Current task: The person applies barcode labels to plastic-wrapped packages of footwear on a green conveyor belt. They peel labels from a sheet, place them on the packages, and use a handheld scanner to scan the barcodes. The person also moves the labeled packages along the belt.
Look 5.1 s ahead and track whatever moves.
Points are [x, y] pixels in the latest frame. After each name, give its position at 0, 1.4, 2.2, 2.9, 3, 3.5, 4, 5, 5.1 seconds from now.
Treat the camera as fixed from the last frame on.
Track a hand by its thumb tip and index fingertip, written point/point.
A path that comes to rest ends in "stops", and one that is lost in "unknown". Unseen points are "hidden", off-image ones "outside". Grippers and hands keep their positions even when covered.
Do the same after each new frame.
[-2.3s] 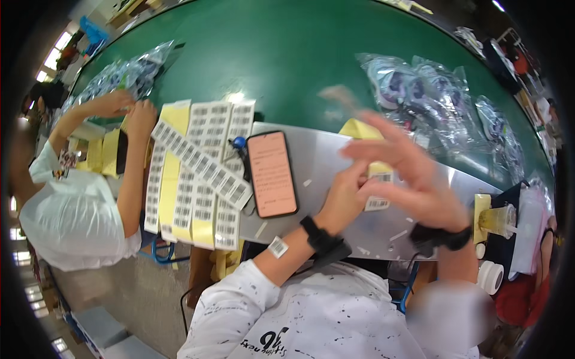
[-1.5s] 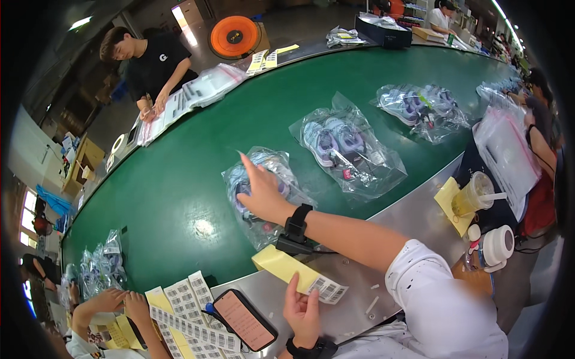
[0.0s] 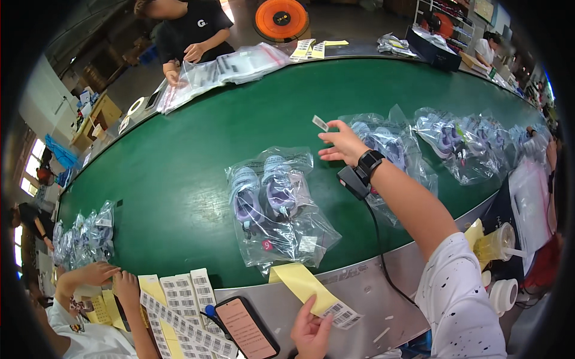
short barcode label strip with yellow backing: [314, 293] [317, 293] [187, 148] [221, 132] [218, 132] [211, 139] [218, 136] [115, 274] [105, 297]
bagged pair of blue shoes: [277, 208] [277, 208] [262, 200] [258, 207] [256, 207] [252, 215] [254, 213] [206, 214] [206, 214]
small white barcode label: [320, 123] [287, 144] [282, 137] [278, 141] [273, 141] [267, 141] [254, 147] [242, 130] [249, 127]
left hand: [330, 319]/[312, 296] [330, 318]/[313, 297] [185, 148]/[191, 144] [246, 145]/[247, 143] [242, 147]/[244, 146] [252, 150]/[256, 147] [237, 151]/[239, 150] [116, 283]/[114, 254] [88, 292]/[88, 266]
right hand: [320, 135]/[324, 129] [291, 141]/[294, 141] [284, 137]/[295, 128] [272, 141]/[270, 141] [269, 140]/[267, 141] [267, 139]/[265, 140] [265, 143]/[263, 146] [259, 121]/[256, 118] [258, 119]/[257, 117]

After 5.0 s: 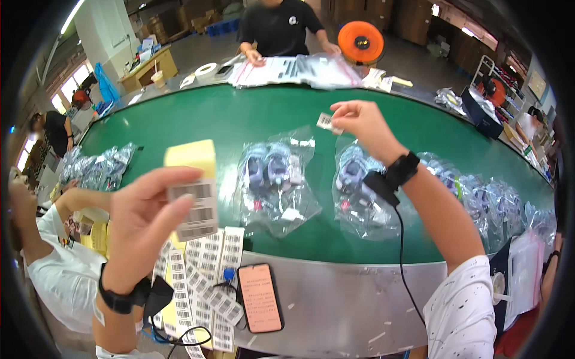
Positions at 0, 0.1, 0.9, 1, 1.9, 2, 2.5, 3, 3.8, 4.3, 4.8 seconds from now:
short barcode label strip with yellow backing: [191, 187] [168, 204] [171, 155] [174, 153] [96, 347] [83, 355] outside [180, 358] [343, 299] [363, 298] [349, 309]
long barcode label strip: [181, 292] [181, 292] [181, 292] [181, 292] [181, 292] [185, 309] [176, 345] [189, 287] [206, 292] stops
small white barcode label: [328, 123] [325, 125] [290, 136] [290, 140] hidden hidden hidden [261, 135] stops
left hand: [189, 195]/[199, 170] [152, 192]/[164, 169] [153, 144]/[168, 129] [156, 134]/[171, 118] unknown
right hand: [337, 122]/[335, 120] [331, 121]/[330, 119] [298, 134]/[297, 132] [303, 136]/[297, 116] outside outside/[203, 351] outside [220, 294]/[216, 293] [350, 314]/[350, 318] [375, 296]/[376, 276] [371, 294]/[372, 288]

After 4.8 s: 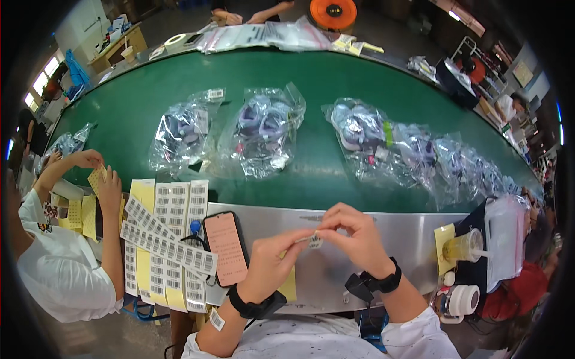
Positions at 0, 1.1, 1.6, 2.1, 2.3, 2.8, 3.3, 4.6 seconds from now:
short barcode label strip with yellow backing: [301, 251] [334, 251] [334, 251] [336, 251] [336, 251] [335, 247] [325, 248] [337, 251]
bagged pair of blue shoes: [265, 130] [260, 133] [246, 132] [240, 129] [238, 127] [205, 109] stops
bagged pair of blue shoes: [361, 135] [361, 135] [361, 135] [361, 135] [361, 135] [336, 141] [260, 141] [260, 141]
small white barcode label: [314, 238] [313, 74] [272, 90] [282, 88] [282, 92] [236, 81] stops
left hand: [302, 243]/[309, 230] [319, 237]/[317, 220] [318, 238]/[316, 221] [320, 241]/[319, 222] [320, 239]/[317, 221] [312, 236]/[307, 217] [300, 231]/[296, 217] [322, 240]/[317, 219]
right hand: [322, 234]/[323, 228] [315, 106]/[329, 87] [293, 96]/[297, 96] [298, 94]/[300, 95] [299, 97]/[299, 97] [349, 126]/[356, 113] [304, 200]/[303, 198] [341, 230]/[342, 229]

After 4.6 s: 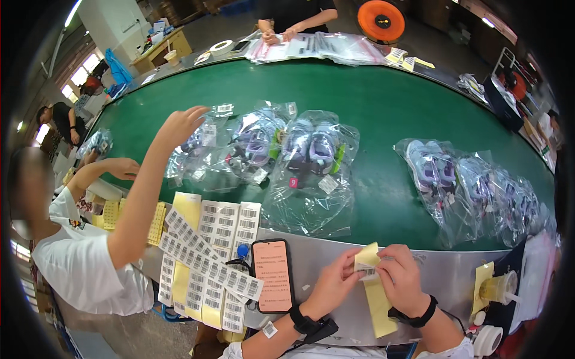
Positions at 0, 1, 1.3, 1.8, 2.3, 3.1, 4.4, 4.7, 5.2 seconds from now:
short barcode label strip with yellow backing: [375, 285] [380, 270] [383, 270] [384, 271] [383, 271] [389, 269] [392, 306] [396, 306] [401, 298]
bagged pair of blue shoes: [312, 168] [312, 168] [312, 168] [312, 168] [284, 159] [290, 147] stops
bagged pair of blue shoes: [431, 180] [431, 180] [431, 180] [431, 180] [431, 180] [385, 172] [375, 180] [375, 180] [350, 177]
small white barcode label: [366, 267] [374, 112] [361, 106] [335, 119] [330, 114] [307, 112] stops
small white barcode label: hidden hidden hidden hidden hidden hidden [415, 282] [437, 274] [412, 119]
left hand: [361, 272]/[359, 250] [360, 280]/[352, 253] [360, 280]/[352, 252] [367, 280]/[362, 251] [369, 281]/[363, 252] [360, 268]/[361, 249] [379, 282]/[380, 263] [376, 283]/[372, 259] [375, 287]/[369, 263]
right hand: [382, 267]/[383, 266] [371, 125]/[378, 119] [362, 110]/[364, 112] [344, 121]/[348, 120] [340, 114]/[343, 115] [394, 177]/[405, 158] [403, 278]/[406, 273] [411, 265]/[417, 262] [392, 139]/[405, 124]

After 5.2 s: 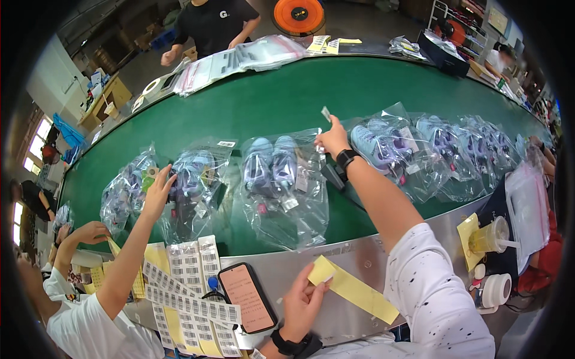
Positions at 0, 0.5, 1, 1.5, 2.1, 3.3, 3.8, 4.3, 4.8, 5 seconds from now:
short barcode label strip with yellow backing: [353, 289] [356, 291] [364, 295] outside hidden hidden hidden hidden hidden hidden
long barcode label strip: [192, 305] [192, 305] [192, 305] [192, 305] [197, 293] [388, 300] [353, 322] [348, 331] [348, 328] [363, 313]
bagged pair of blue shoes: [283, 187] [282, 186] [277, 185] [232, 262] stops
small white barcode label: [326, 113] [311, 130] [309, 134] [254, 144] stops
small white barcode label: hidden hidden hidden hidden hidden hidden hidden [324, 350] [324, 339] [334, 326]
left hand: [323, 284]/[312, 264] [323, 287]/[317, 267] [333, 297]/[329, 277] outside [233, 319]/[227, 306] outside [346, 321]/[348, 298] [346, 316]/[348, 304] [346, 311]/[350, 298] [354, 303]/[353, 279]
right hand: [316, 136]/[328, 116] [317, 125]/[319, 127] [318, 135]/[329, 123] [346, 264]/[341, 262] [353, 309]/[348, 305] [390, 282]/[376, 280] [351, 325]/[344, 315] [362, 307]/[360, 302] [364, 301]/[364, 300] [371, 294]/[371, 296]

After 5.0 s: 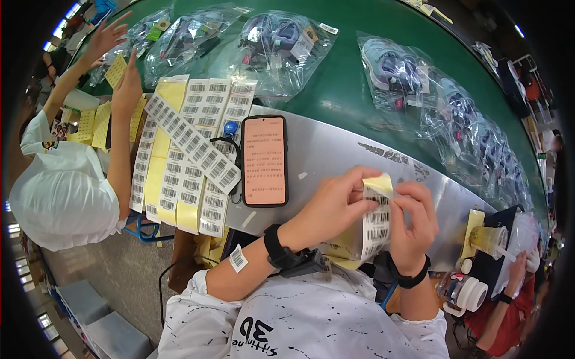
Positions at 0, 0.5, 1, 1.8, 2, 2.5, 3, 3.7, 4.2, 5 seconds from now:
long barcode label strip: [375, 222] [364, 209] [364, 216] [376, 212] [375, 210] [376, 216] [380, 221] [377, 217] [371, 220] [376, 217]
bagged pair of blue shoes: [394, 76] [394, 76] [394, 76] [394, 76] [394, 76] [331, 51] [327, 39] stops
bagged pair of blue shoes: [454, 117] [454, 117] [454, 117] [454, 117] [454, 117] [386, 85] [387, 74] [387, 74] [360, 81] [373, 71]
small white barcode label: [385, 191] [478, 45] [416, 42] [409, 41] [409, 41] hidden hidden hidden hidden hidden
small white barcode label: hidden hidden hidden hidden hidden hidden [386, 173] [446, 94] [406, 25] [429, 52]
left hand: [375, 202]/[381, 176] [361, 174]/[365, 159] [359, 186]/[362, 173] [370, 186]/[372, 167] [372, 184]/[368, 156] [376, 173]/[380, 161] [381, 175]/[383, 169] [367, 183]/[365, 154] [365, 185]/[359, 157] [369, 185]/[365, 157]
right hand: [395, 200]/[398, 199] [469, 60]/[465, 59] [411, 51]/[414, 52] [425, 57]/[434, 45] [461, 91]/[460, 87] [411, 93]/[410, 79] [402, 179]/[403, 175] [456, 105]/[454, 104] [404, 54]/[407, 33] [422, 65]/[428, 57]

